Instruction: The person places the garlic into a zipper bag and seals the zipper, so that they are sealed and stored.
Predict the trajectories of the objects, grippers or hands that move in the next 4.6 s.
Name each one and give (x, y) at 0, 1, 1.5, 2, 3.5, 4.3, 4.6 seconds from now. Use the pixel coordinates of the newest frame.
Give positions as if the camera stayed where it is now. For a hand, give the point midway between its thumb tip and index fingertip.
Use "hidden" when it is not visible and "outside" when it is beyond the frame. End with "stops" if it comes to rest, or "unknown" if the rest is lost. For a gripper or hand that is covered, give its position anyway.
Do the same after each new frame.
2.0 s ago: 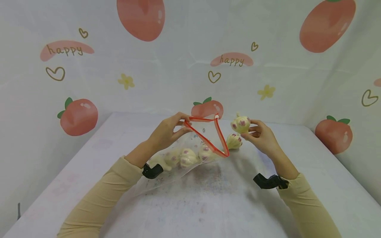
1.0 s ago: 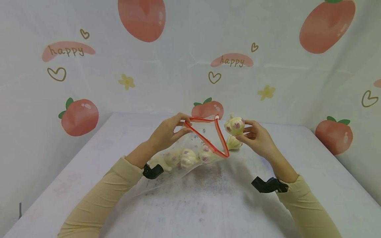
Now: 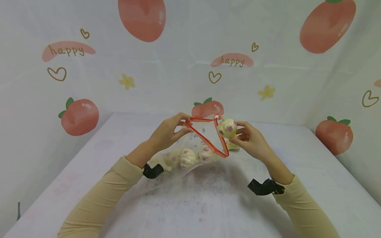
white garlic bulb with purple streaks: (227, 128) (219, 132) (216, 133) (213, 133) (207, 136) (204, 138) (203, 138)
right hand: (230, 133) (222, 136) (218, 137) (215, 137) (211, 137) stops

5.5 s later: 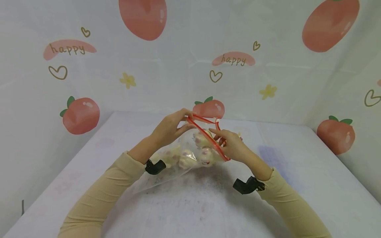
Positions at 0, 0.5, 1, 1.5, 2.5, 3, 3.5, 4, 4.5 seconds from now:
white garlic bulb with purple streaks: (202, 139) (190, 143) stops
right hand: (212, 139) (213, 138) (221, 138) (231, 135) (240, 134) (239, 136) (237, 137) (235, 138) (233, 139)

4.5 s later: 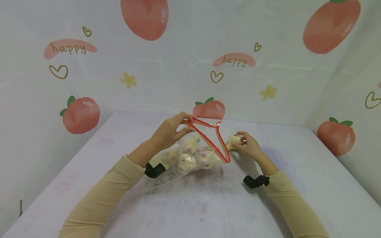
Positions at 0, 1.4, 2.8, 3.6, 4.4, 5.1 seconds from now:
white garlic bulb with purple streaks: (235, 141) (237, 139) (241, 135) (242, 133) stops
right hand: (234, 139) (236, 139) (241, 134) stops

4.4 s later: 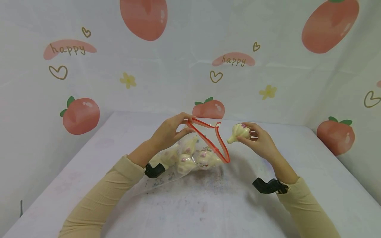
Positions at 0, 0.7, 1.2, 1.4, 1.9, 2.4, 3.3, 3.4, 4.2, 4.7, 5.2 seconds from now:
white garlic bulb with purple streaks: (240, 132) (240, 132) (239, 132) (238, 133) (235, 135) (231, 137) (225, 140) (224, 140) (218, 141) (215, 142) (213, 142)
right hand: (240, 131) (238, 132) (237, 133) (236, 133) (234, 135) (229, 137) (222, 140) (221, 141) (217, 141) (213, 141) (211, 143)

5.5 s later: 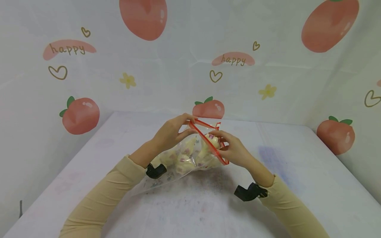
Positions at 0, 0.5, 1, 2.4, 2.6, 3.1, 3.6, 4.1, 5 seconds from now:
clear zipper bag with red seal: (188, 156) (188, 156) (188, 156) (188, 158) (188, 159) (190, 161) (182, 154) (183, 158) (191, 145)
white garlic bulb with purple streaks: (211, 143) (209, 143) (208, 143) (198, 147) (198, 147) (198, 147) hidden hidden hidden
left hand: (194, 129) (194, 129) (195, 129) (195, 131) (197, 133) (203, 136) (224, 166) (225, 175) (208, 167)
right hand: (210, 142) (208, 142) (205, 142) (221, 131) (219, 133) (220, 135) (222, 136) (223, 137) (235, 138)

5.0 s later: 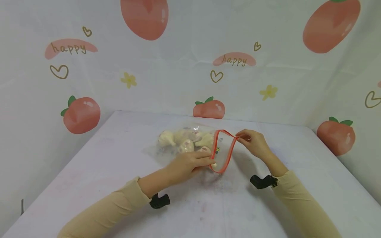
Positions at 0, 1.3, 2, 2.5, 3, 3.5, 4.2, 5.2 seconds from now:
clear zipper bag with red seal: (192, 145) (197, 142) (197, 142) (197, 141) (197, 142) (198, 144) (199, 148) (201, 149)
left hand: (209, 167) (190, 170) (184, 169) (184, 168) (185, 170) (188, 174) (213, 151) (230, 135)
right hand: (236, 138) (242, 146) (242, 152) (242, 148) (241, 147) (240, 148) (238, 147) (240, 143)

